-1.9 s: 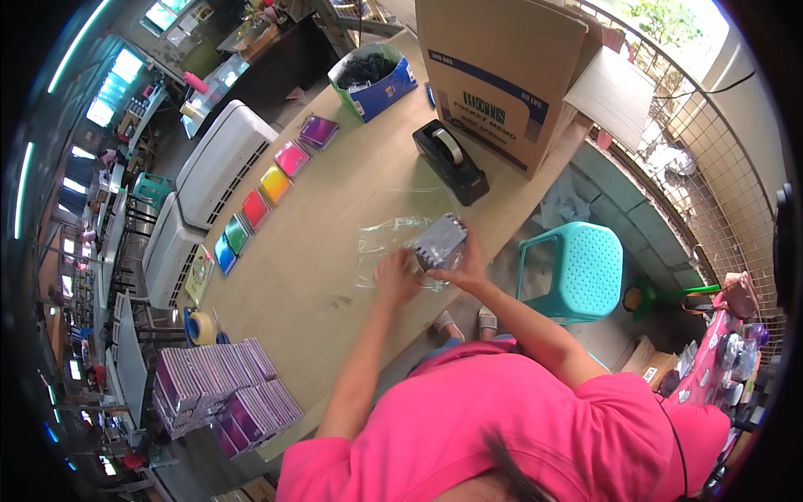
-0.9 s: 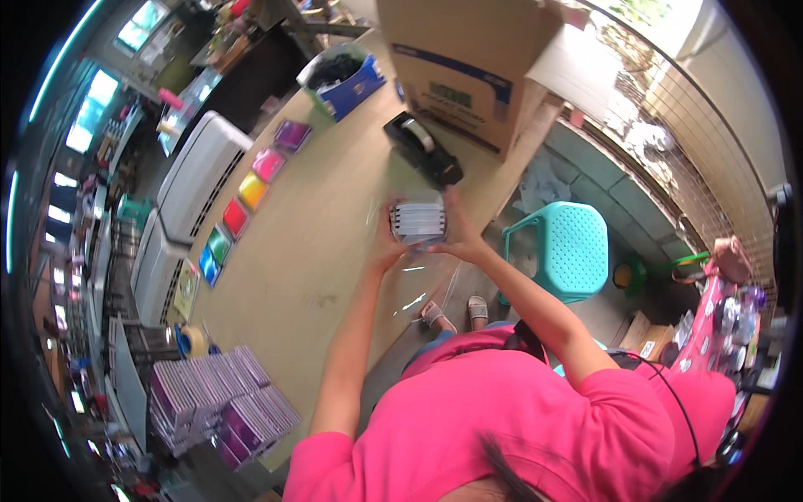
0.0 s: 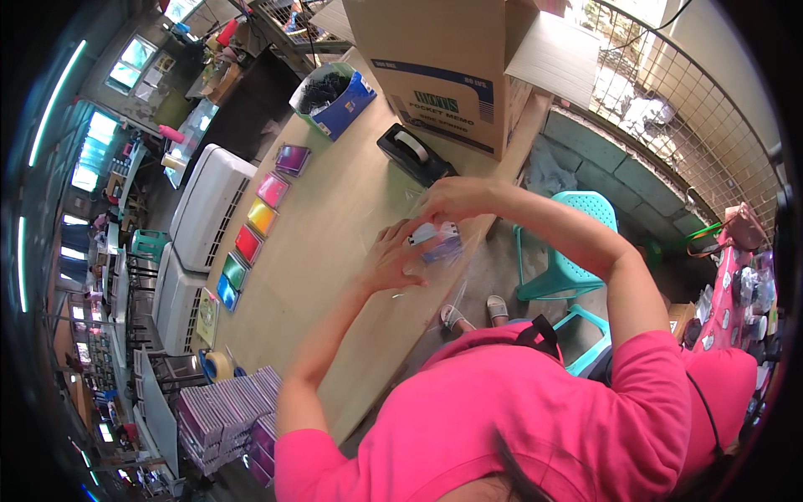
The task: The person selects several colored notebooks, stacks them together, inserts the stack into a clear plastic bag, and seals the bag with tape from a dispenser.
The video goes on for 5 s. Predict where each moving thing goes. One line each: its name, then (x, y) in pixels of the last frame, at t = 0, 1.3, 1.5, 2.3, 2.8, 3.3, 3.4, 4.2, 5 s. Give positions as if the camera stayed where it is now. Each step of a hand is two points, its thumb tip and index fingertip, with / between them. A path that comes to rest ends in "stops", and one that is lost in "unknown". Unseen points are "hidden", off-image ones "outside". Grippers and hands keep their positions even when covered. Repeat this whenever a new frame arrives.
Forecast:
plastic-wrapped notebook bundle with purple cover: (437, 241) (427, 238) (426, 238) (430, 234) (437, 234) (433, 235) (434, 235) (433, 235) (249, 447)
left hand: (425, 282)/(436, 242) (428, 236)/(398, 219) (427, 237)/(396, 214) (426, 239)/(423, 228) (434, 242)/(430, 241) (434, 244)/(429, 246) (436, 241)/(431, 244) (433, 234)/(399, 213) (426, 289)/(403, 271)
right hand: (441, 228)/(437, 225) (429, 223)/(428, 222) (442, 241)/(432, 234) (443, 231)/(430, 221) (431, 164)/(438, 167) (451, 192)/(451, 204) (442, 210)/(446, 221) (449, 243)/(430, 201) (288, 453)/(257, 455)

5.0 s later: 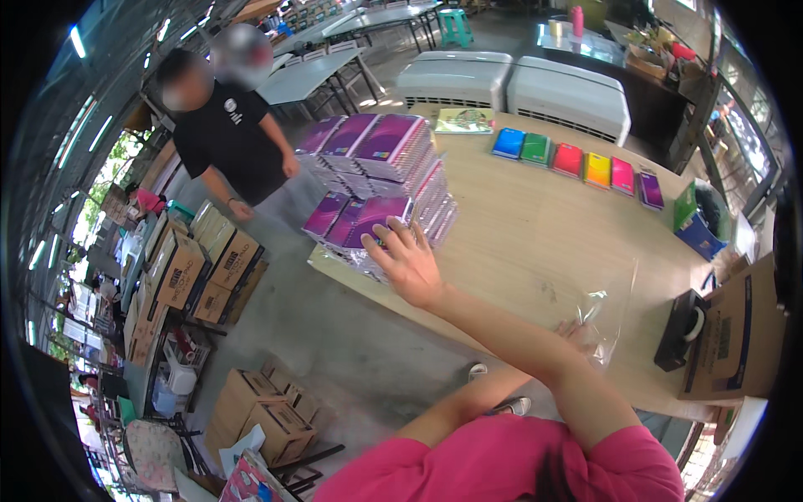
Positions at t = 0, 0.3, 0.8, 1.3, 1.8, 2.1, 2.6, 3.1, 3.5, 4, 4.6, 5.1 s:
clear plastic wrapping sheet: (595, 324) (595, 324) (583, 352) (592, 348) (592, 353) (592, 334) (611, 288) stops
blue spiral notebook: (508, 143) (508, 143) (508, 143) (508, 143) (508, 143) (508, 143) (508, 143) (497, 146) (502, 133) (515, 181) hidden hidden
green spiral notebook: (536, 148) (536, 148) (536, 148) (536, 148) (536, 148) (536, 148) (536, 148) (536, 148) (526, 156) (544, 144) (527, 192) (550, 213)
red spiral notebook: (568, 159) (568, 159) (568, 159) (568, 159) (568, 159) (568, 159) (568, 159) (568, 159) (568, 159) (568, 159) (560, 157) (544, 200)
left hand: (583, 369)/(597, 344) (567, 372)/(583, 350) (567, 354)/(574, 344) (546, 399)/(575, 349) (542, 386)/(564, 352) (558, 369)/(572, 342) (531, 224)/(526, 213) (493, 162)/(510, 147) (506, 127)/(498, 119) (490, 168)/(505, 170) (521, 191)/(521, 183) (536, 192)/(538, 193)
right hand: (388, 272)/(377, 237) (412, 297)/(412, 254) (611, 384)/(610, 358) (611, 401)/(612, 373) (597, 397)/(598, 373) (603, 402)/(601, 377) (650, 358)/(631, 347) (575, 193)/(575, 184) (531, 148)/(542, 149) (548, 140)/(557, 141) (569, 161)/(582, 158) (564, 189)/(572, 184)

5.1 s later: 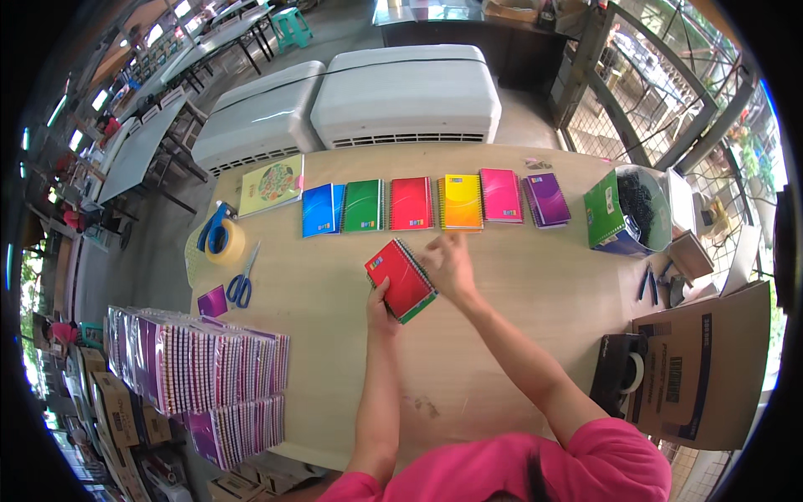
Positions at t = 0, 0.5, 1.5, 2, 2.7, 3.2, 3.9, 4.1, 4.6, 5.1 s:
green spiral notebook: (412, 291) (429, 281) hidden hidden hidden hidden hidden hidden hidden hidden
red spiral notebook: (399, 277) (419, 269) hidden hidden hidden hidden hidden hidden hidden hidden
pink spiral notebook: (501, 196) (497, 196) (471, 307) (438, 283) (470, 344) (415, 332) (418, 328) (411, 327) (433, 313) (429, 306)
yellow spiral notebook: (462, 201) (462, 201) (462, 201) (476, 185) (458, 307) (387, 301) (392, 297) (385, 301) (404, 285) (399, 280)
green spiral notebook: (363, 206) (363, 206) (363, 206) (363, 206) (363, 206) (363, 206) (363, 206) (363, 206) (378, 196) (407, 147)
left hand: (383, 275)/(391, 264) (409, 268)/(404, 252) (441, 276)/(463, 269) (428, 278)/(429, 264) (449, 312)/(462, 302) (381, 309)/(386, 295) (384, 304)/(391, 291) (376, 310)/(381, 299) (403, 293)/(394, 275) (398, 287)/(389, 271)
right hand: (422, 258)/(432, 246) (500, 203)/(525, 199) (468, 288)/(454, 277) (476, 195)/(493, 187) (457, 286)/(453, 267) (405, 222)/(402, 218) (435, 200)/(430, 195) (376, 204)/(371, 195) (385, 191)/(358, 159) (426, 137)/(426, 126)

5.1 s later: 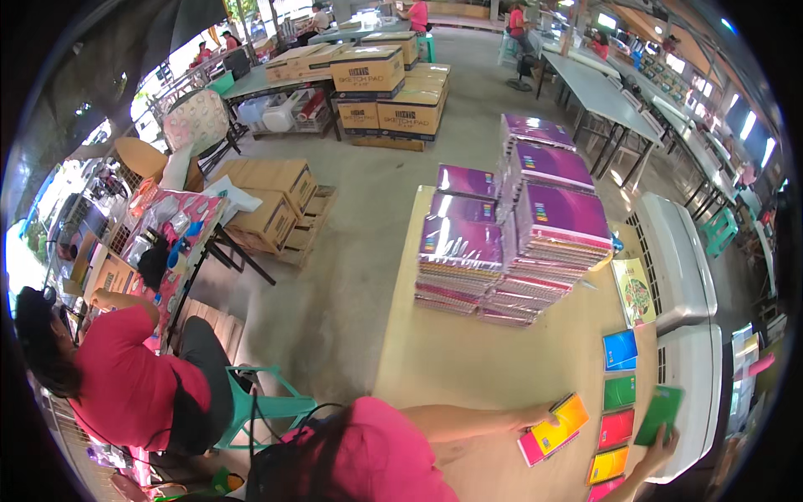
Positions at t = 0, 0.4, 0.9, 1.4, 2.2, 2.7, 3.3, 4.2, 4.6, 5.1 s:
pink spiral notebook: (532, 448) (528, 469) (492, 489) (486, 494) (501, 501) hidden hidden hidden hidden hidden
yellow spiral notebook: (560, 423) (554, 446) (535, 477) (556, 474) (568, 470) outside hidden hidden hidden hidden
green spiral notebook: (659, 415) outside outside (524, 481) (536, 484) outside hidden hidden hidden hidden
left hand: (558, 425)/(565, 412) (550, 445)/(564, 434) (538, 457)/(545, 460) (522, 480)/(526, 477) (537, 487)/(544, 469) outside outside outside outside outside
right hand: (663, 429)/(669, 425) outside outside outside outside outside outside outside outside outside

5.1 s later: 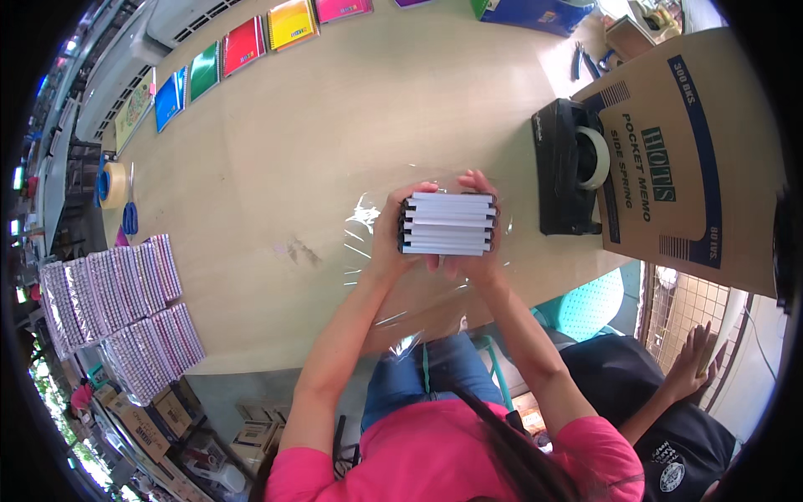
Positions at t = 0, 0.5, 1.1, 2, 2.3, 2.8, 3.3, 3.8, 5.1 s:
clear plastic wrapping sheet: (414, 264) (414, 264) (414, 264) (414, 264) (414, 264) (414, 264) (403, 175) (411, 187) (404, 213)
blue spiral notebook: (447, 248) (443, 243) (450, 208) (428, 205) (431, 206) (422, 217) (416, 227) stops
left hand: (450, 233)/(416, 175) (453, 255)/(425, 191) (433, 279)/(397, 228) (440, 313)/(463, 284) (442, 314)/(468, 296) (445, 313)/(471, 296) (410, 315)/(413, 287) (402, 327)/(397, 293) (445, 291)/(445, 247)
right hand: (433, 269)/(480, 171) (446, 285)/(514, 175) (433, 221)/(473, 173) (390, 201)/(406, 172) (405, 212)/(407, 178) (394, 228)/(399, 182) (427, 293)/(426, 276) (471, 298)/(462, 282) (488, 168)/(493, 160)

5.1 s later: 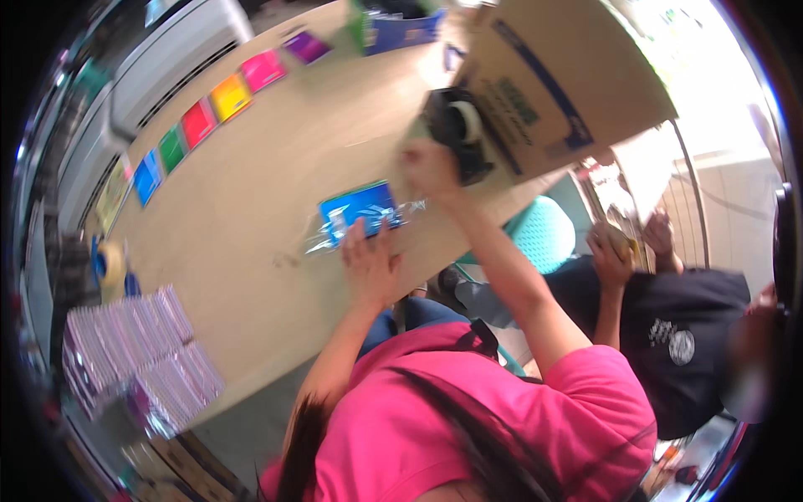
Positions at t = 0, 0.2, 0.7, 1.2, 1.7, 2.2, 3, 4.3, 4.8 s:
clear plastic wrapping sheet: (358, 220) (363, 206) (356, 197) (355, 196) (366, 210) (355, 212) (357, 209) (364, 214) (372, 209)
left hand: (400, 257)/(386, 220) (406, 256)/(394, 218) (401, 259)/(393, 223) (402, 250)/(393, 215) (396, 246)/(381, 214) (384, 234)/(359, 210) (379, 239)/(368, 217) (366, 242)/(362, 221) (369, 237)/(365, 216)
right hand: (401, 158)/(404, 153) (337, 177)/(362, 178) (352, 151)/(363, 143) (351, 164)/(348, 160) (363, 212)/(361, 211) (363, 218)/(358, 215) (362, 222)/(356, 218) (412, 208)/(401, 207) (483, 150)/(484, 157)

